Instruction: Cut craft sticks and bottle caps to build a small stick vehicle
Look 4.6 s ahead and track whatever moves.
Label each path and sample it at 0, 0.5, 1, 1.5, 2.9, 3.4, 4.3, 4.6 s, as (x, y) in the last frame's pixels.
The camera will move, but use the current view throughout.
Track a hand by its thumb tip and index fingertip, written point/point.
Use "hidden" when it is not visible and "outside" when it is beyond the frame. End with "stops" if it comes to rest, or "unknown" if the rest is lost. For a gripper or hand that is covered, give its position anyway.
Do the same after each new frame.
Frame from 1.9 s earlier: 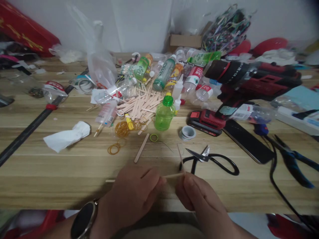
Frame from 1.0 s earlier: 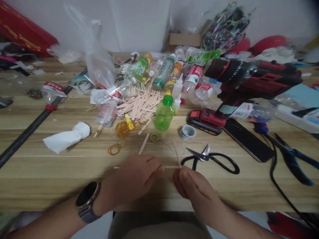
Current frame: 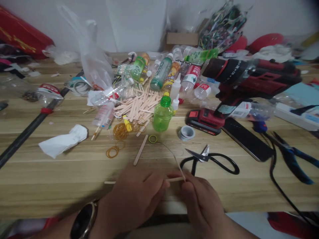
wooden craft stick with a hole: (182, 173) (179, 156) (177, 162) (194, 211) hidden hidden (197, 194) (199, 186)
wooden skewer with green bottle cap: (146, 181) (151, 165) (148, 178) hidden hidden hidden (190, 204) (150, 208)
left hand: (166, 182)/(162, 190) (159, 166)/(167, 166) (169, 174)/(165, 188) (186, 197)/(171, 222) unknown
right hand: (187, 182)/(169, 181) (182, 166)/(171, 167) (181, 174)/(166, 159) (195, 204)/(169, 203) unknown

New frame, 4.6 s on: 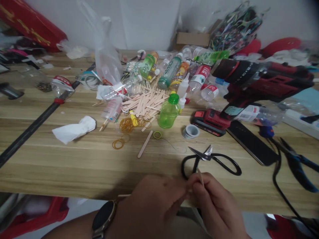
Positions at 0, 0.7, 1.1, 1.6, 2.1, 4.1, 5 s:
wooden craft stick with a hole: (201, 180) (242, 156) (189, 171) (180, 180) (168, 173) (169, 156) (175, 152)
wooden skewer with green bottle cap: (155, 193) (137, 144) (128, 137) (128, 134) stops
black-handled scissors: (209, 157) (209, 157) (209, 157) (209, 157) (205, 160) (183, 182) (192, 173)
left hand: (191, 195)/(196, 204) (139, 147)/(141, 150) (145, 145)/(143, 139) (179, 184)/(176, 197) (173, 174)/(174, 175) (160, 170)/(166, 168) (160, 169)/(168, 164)
right hand: (197, 183)/(188, 192) (239, 159)/(221, 166) (182, 165)/(181, 166) (178, 171)/(184, 188) (206, 161)/(203, 153) (199, 178)/(177, 164) (182, 172)/(174, 181)

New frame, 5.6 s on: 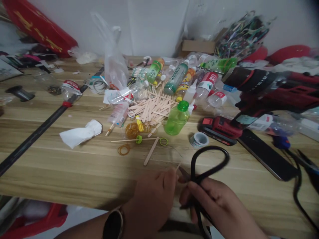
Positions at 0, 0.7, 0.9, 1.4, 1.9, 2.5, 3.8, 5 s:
wooden craft stick with a hole: (178, 167) (181, 158) (180, 162) (195, 167) (181, 162) (201, 164) (198, 156) (217, 217)
black-handled scissors: (195, 183) (195, 183) (199, 173) (193, 180) (205, 189) (197, 180) (213, 179) (211, 192)
left hand: (167, 177)/(173, 178) (164, 176)/(172, 182) (175, 174)/(176, 169) (173, 174)/(177, 168) (172, 174)/(178, 176) (176, 168)/(181, 162) (188, 171)/(186, 173) (199, 193)/(185, 194)
right hand: (186, 179)/(183, 200) (205, 177)/(187, 164) (190, 175)/(186, 184) (187, 179)/(184, 195) (198, 179)/(188, 168) (193, 177)/(190, 191) (193, 175)/(190, 181) (206, 205)/(211, 214)

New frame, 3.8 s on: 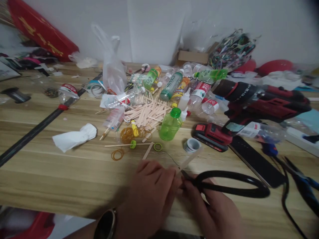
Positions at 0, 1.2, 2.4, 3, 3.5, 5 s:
wooden craft stick with a hole: (187, 161) (202, 223) (207, 206) (207, 203) (207, 201) (196, 197)
black-handled scissors: (202, 185) (200, 198) (200, 198) (211, 199) (195, 192) (206, 179)
left hand: (177, 176)/(177, 178) (186, 199)/(174, 200) (181, 197)/(160, 207) unknown
right hand: (182, 180)/(180, 187) (192, 211)/(199, 221) (191, 207)/(193, 225) (214, 192)/(194, 179) (193, 204)/(194, 225) (212, 167)/(209, 164)

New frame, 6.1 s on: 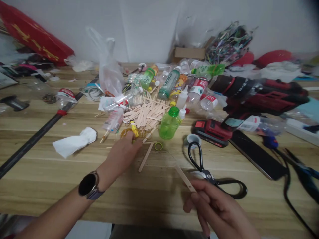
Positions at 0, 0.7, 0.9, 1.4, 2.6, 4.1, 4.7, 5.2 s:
wooden craft stick with a hole: (184, 178) (188, 171) (185, 170) (187, 174) (193, 177) (191, 171) (188, 173) (186, 178)
wooden skewer with green bottle cap: (131, 145) (172, 187) (171, 187) (175, 197) (175, 195) (161, 177) (161, 183) (152, 190)
left hand: (135, 145)/(138, 144) (162, 195)/(175, 192) (163, 198)/(173, 200) (171, 198)/(170, 223) (176, 198)/(172, 222) (169, 176)/(170, 184) (168, 186)/(173, 176) (172, 189)/(175, 199)
right hand: (192, 186)/(182, 191) (190, 183)/(176, 176) (190, 184)/(177, 175) (196, 193)/(181, 181) (202, 195)/(190, 185) (193, 179)/(185, 188) (189, 181)/(173, 174) (187, 191)/(169, 186)

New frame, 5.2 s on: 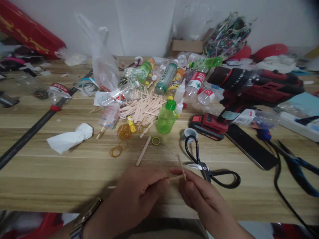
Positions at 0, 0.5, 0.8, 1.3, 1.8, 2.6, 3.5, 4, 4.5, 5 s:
wooden craft stick with a hole: (182, 169) (180, 171) (180, 164) (195, 211) (180, 165) (179, 166) (176, 161) (178, 179) (181, 171) (179, 180)
wooden skewer with green bottle cap: (148, 182) (145, 180) (141, 176) (179, 197) (145, 177) (168, 171) (140, 173) (145, 187) (145, 177) (168, 173)
left hand: (169, 180)/(172, 190) (170, 179)/(168, 189) (163, 177)/(168, 175) (183, 196)/(173, 223) (166, 175)/(170, 180) (170, 171)/(167, 184) (163, 171)/(168, 173) (175, 184)/(167, 202) (171, 178)/(171, 187) (171, 174)/(164, 191)
right hand: (183, 182)/(166, 178) (182, 177)/(167, 169) (179, 170)/(164, 170) (193, 194)/(170, 192) (181, 171)/(165, 167) (179, 174)/(172, 179) (176, 170)/(162, 161) (180, 188)/(162, 173) (182, 177)/(166, 179) (190, 181)/(177, 165)

